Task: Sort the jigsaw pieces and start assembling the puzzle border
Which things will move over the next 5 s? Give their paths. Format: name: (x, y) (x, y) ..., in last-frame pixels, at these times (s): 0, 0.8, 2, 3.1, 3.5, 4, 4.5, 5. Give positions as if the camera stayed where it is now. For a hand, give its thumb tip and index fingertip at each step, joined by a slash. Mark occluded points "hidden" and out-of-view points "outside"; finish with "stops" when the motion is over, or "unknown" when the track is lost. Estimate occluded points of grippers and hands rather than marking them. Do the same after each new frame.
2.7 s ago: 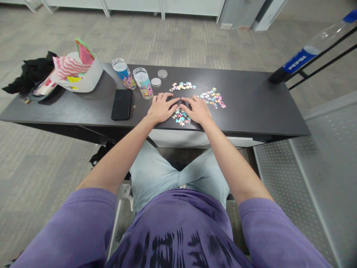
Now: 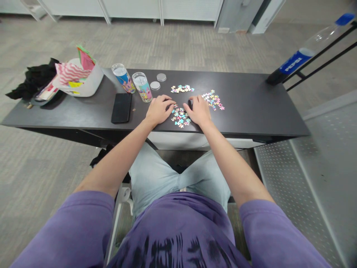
small orange and white jigsaw piece: hidden hidden (183, 92) (179, 97) (180, 96) (176, 99) (177, 100) hidden
left hand: (172, 105)/(175, 105) (174, 106)/(173, 102) (176, 109)/(179, 106) (176, 109)/(176, 102) (177, 110)/(179, 101) (176, 108)/(172, 96) (176, 109)/(176, 99) (177, 109)/(177, 101)
right hand: (185, 104)/(188, 99) (187, 99)/(187, 98) (184, 101)/(183, 93) (177, 106)/(176, 100) (177, 105)/(178, 95) (181, 101)/(182, 96) (185, 100)/(183, 98) (188, 102)/(186, 101)

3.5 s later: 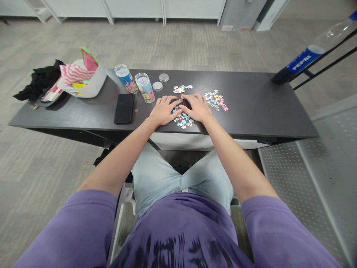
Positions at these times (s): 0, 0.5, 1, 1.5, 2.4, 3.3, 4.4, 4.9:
left hand: (180, 111)/(182, 101) (179, 108)/(174, 97) (179, 109)/(178, 100) (179, 110)/(179, 101) (179, 110)/(179, 102) (177, 101)/(175, 91) (178, 104)/(181, 95) (178, 104)/(179, 94)
right hand: (180, 106)/(180, 96) (183, 102)/(185, 97) (188, 100)/(186, 98) (190, 102)/(188, 102) stops

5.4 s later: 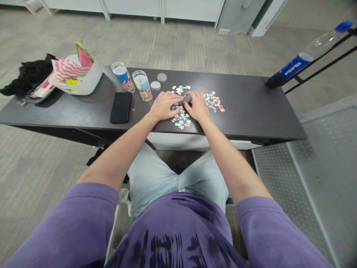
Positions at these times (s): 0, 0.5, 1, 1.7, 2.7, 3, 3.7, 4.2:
left hand: (180, 108)/(184, 101) (180, 109)/(184, 100) (178, 105)/(177, 95) stops
right hand: (186, 103)/(183, 96) (186, 100)/(182, 100) (188, 97)/(185, 95) (189, 102)/(184, 99) (185, 101)/(182, 92) (186, 101)/(186, 88) (185, 103)/(184, 90) (183, 104)/(181, 91)

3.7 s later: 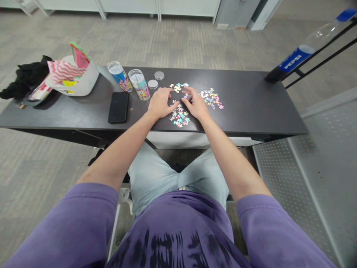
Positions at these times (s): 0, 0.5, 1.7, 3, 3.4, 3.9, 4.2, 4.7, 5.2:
right hand: (183, 101)/(182, 88) (182, 102)/(179, 89) (193, 100)/(191, 97) (187, 101)/(184, 98) stops

